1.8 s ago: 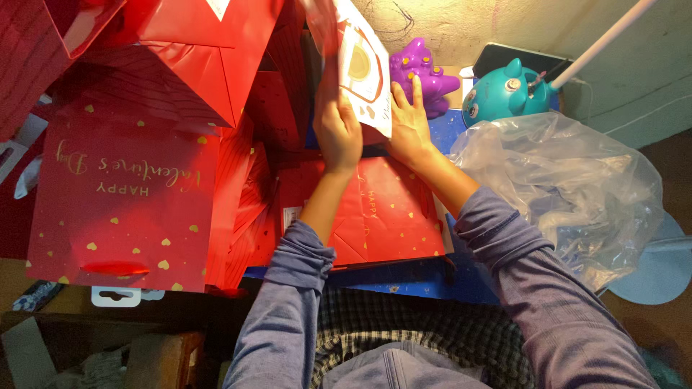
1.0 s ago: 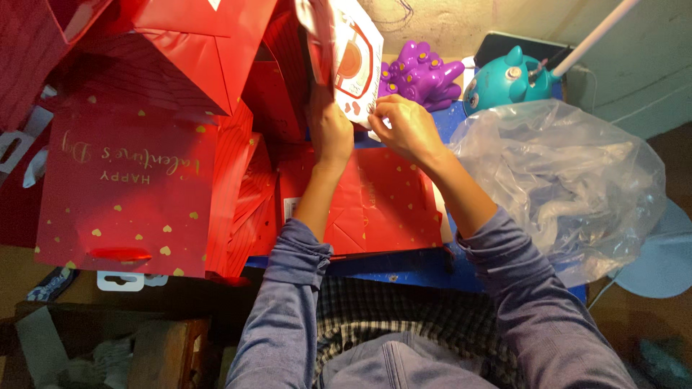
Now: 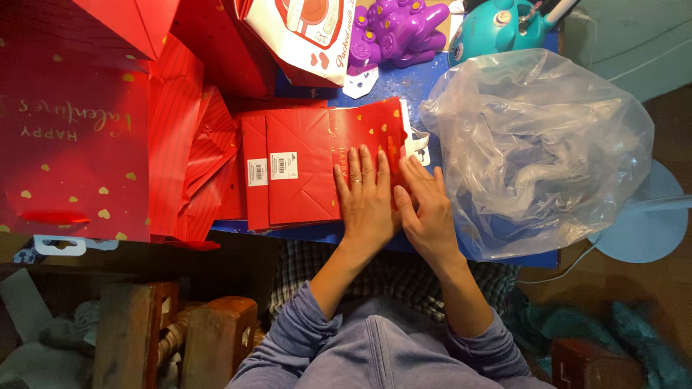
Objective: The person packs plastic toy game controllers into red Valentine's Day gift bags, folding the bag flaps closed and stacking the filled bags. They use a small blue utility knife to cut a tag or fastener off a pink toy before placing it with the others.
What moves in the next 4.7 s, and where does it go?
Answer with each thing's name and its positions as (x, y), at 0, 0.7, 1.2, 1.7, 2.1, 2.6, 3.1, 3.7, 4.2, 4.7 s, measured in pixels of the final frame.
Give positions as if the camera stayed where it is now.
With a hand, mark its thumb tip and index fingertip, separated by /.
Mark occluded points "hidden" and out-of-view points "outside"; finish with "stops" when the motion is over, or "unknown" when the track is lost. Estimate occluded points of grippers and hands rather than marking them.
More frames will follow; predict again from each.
red Valentine's Day gift bag: (337, 162) (333, 166) (337, 165) (313, 150) (293, 158) (354, 198) (347, 176) (352, 188) (335, 177) (340, 175)
left hand: (400, 195)/(379, 153) (369, 203)/(365, 171) (393, 218)/(403, 165) (264, 176)/(222, 126) (307, 210)/(283, 163) (312, 180)/(282, 134) (305, 190)/(263, 130) (329, 233)/(268, 209) (338, 212)/(331, 195) (308, 54)/(252, 25)
right hand: (398, 191)/(403, 161) (385, 202)/(377, 180) (377, 234)/(369, 206) (344, 214)/(321, 196) (346, 220)/(325, 194) (369, 214)/(358, 182) (440, 144)/(445, 117) (353, 111)/(355, 85) (333, 100)/(342, 78) (334, 178)/(335, 140)

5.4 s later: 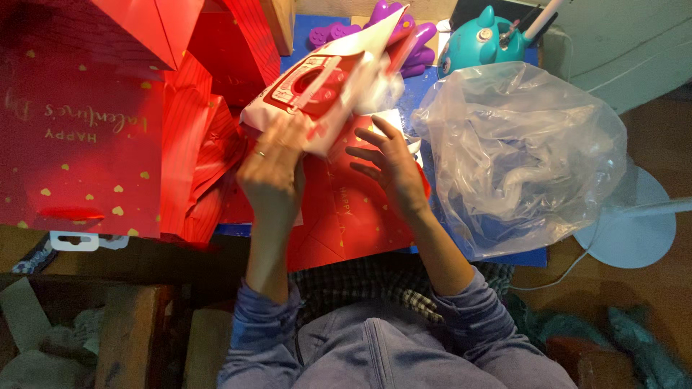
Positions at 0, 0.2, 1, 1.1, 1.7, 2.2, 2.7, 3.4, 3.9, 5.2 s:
white Packed with Love gift bag: (322, 86) (344, 117) (320, 108) (314, 107) (328, 133) (338, 136) (367, 124) (360, 120) (348, 125) (340, 173)
left hand: (292, 139)/(305, 116) (319, 183)/(322, 163) (345, 186)/(348, 155) (334, 184)/(334, 151) (295, 127)/(285, 125) (304, 136)/(299, 122) (378, 178)/(379, 166) (338, 148)/(339, 137) (327, 156)/(327, 145) (339, 260)/(327, 238)
right hand: (386, 146)/(375, 122) (414, 149)/(396, 125) (409, 148)/(379, 145) (388, 153)/(367, 152) (379, 203)/(376, 215) (341, 204)/(348, 207) (335, 123)/(337, 118) (325, 144)/(326, 123) (319, 157)/(320, 124) (351, 12)/outside

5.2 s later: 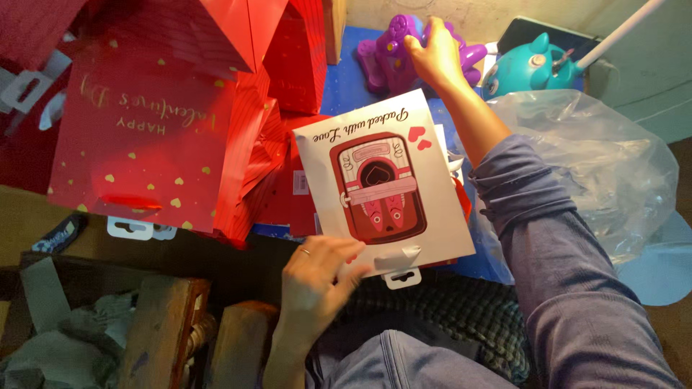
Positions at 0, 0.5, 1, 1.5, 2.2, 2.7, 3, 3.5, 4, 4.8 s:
white Packed with Love gift bag: (381, 184) (377, 189) (381, 210) (379, 206) (386, 214) (388, 228) (395, 231) (382, 231) (384, 232) (352, 247)
light blue toy game controller: (416, 41) (404, 68) stops
purple toy controller shell: (398, 43) (343, 101) stops
left hand: (368, 271)/(358, 247) (318, 156)/(282, 127) (347, 170)/(322, 138) (325, 167)/(297, 148) (346, 190)/(320, 149) (350, 209)/(336, 170) (359, 226)/(350, 187) (350, 200)/(342, 174) (349, 202)/(341, 168) (367, 192)/(364, 169)
right hand: (395, 26)/(425, 2) (420, 107)/(416, 79) (423, 164)/(417, 115) (443, 171)/(451, 147) (423, 186)/(440, 140) (439, 197)/(445, 163) (451, 213)/(451, 179) (424, 203)/(434, 157) (423, 204)/(429, 160) (417, 187)/(398, 166)

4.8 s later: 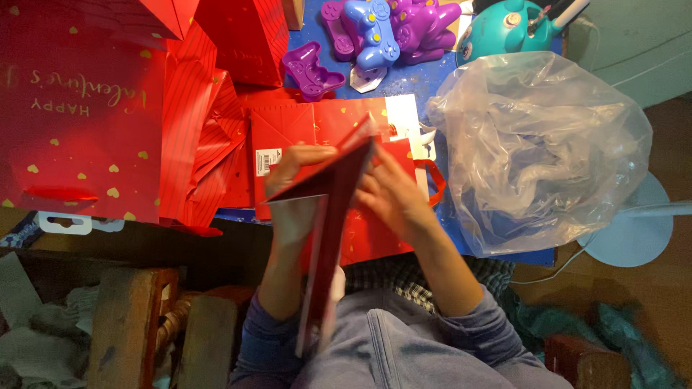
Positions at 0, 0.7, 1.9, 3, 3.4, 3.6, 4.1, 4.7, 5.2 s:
white Packed with Love gift bag: (327, 227) (368, 182) (400, 194) (304, 199) stops
red Valentine's Day gift bag: hidden hidden hidden outside outside outside (250, 40) (405, 117) (396, 135)
left hand: (339, 170)/(333, 146) (367, 184)/(355, 151) (348, 177)/(351, 141) (92, 31)/(12, 1) (43, 11)/outside outside (236, 147)/(246, 111) (338, 172)/(360, 163) (296, 193)/(308, 208)
right hand: (393, 162)/(375, 140) (414, 177)/(404, 152) (449, 180)/(430, 152) (203, 89)/outside outside outside (386, 192)/(383, 166) (366, 221)/(354, 195) (338, 263)/(340, 219)

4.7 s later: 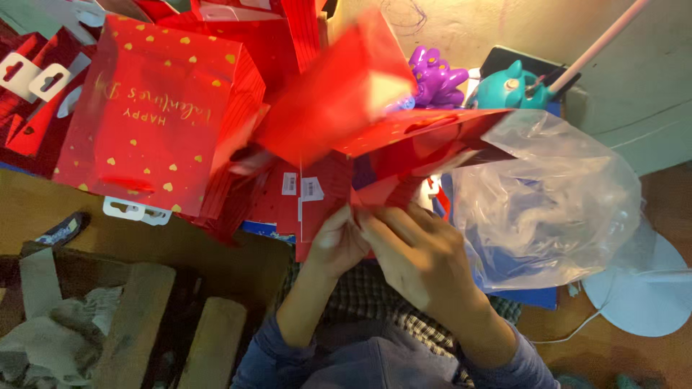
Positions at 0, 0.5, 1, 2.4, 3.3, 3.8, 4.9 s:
red Valentine's Day gift bag: (416, 157) (407, 168) (406, 189) (411, 186) (380, 189) (369, 214) (360, 225)
red Valentine's Day gift bag: (335, 92) (335, 92) (335, 92) (335, 92) (335, 92) (335, 92) (395, 107)
blue and pink toy controllers: hidden hidden hidden hidden (633, 191) (493, 188) (505, 194)
left hand: (353, 203)/(373, 197) (313, 215)/(321, 231) (353, 217)/(375, 171) (367, 237)/(387, 180) (302, 205)/(316, 152) (294, 226)/(317, 190) (299, 213)/(291, 187)
right hand: (374, 241)/(366, 214) (345, 278)/(351, 237) (392, 302)/(395, 273) (391, 208)/(391, 193) (617, 227)/(647, 185) (493, 202)/(497, 194) (435, 167)/(471, 124)

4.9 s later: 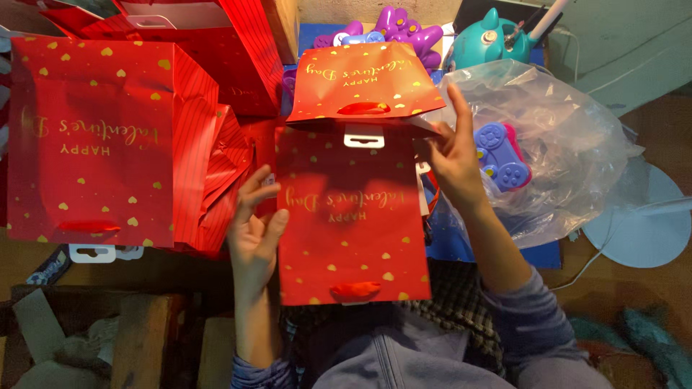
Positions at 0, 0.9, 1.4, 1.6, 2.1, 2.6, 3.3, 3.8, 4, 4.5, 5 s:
red Valentine's Day gift bag: (351, 214) (364, 208) (362, 224) (364, 222) (360, 225) (356, 227) (360, 226) (362, 222) (366, 212) (348, 198) (348, 198)
red Valentine's Day gift bag: (365, 86) (325, 71) (360, 98) (360, 98) (360, 98) (360, 98) (360, 98) (342, 81) (333, 80) (335, 80) (366, 94)
left hand: (287, 213)/(273, 187) (302, 202)/(285, 176) (320, 187)/(307, 150) (314, 188)/(312, 166) (327, 203)/(324, 183) (372, 229)/(355, 198) (389, 236)/(364, 212) (355, 189)/(333, 147) (320, 185)/(321, 179) (299, 191)/(257, 155) (337, 130)/(330, 102)
right hand: (420, 140)/(452, 87) (411, 92)/(416, 60) (403, 179)/(404, 130) (408, 170)/(401, 129) (411, 181)/(400, 164) (395, 193)/(386, 184) (396, 189)/(396, 179) (395, 168)/(410, 101) (388, 157)/(412, 92) (386, 154)/(402, 92) (398, 185)/(400, 153)

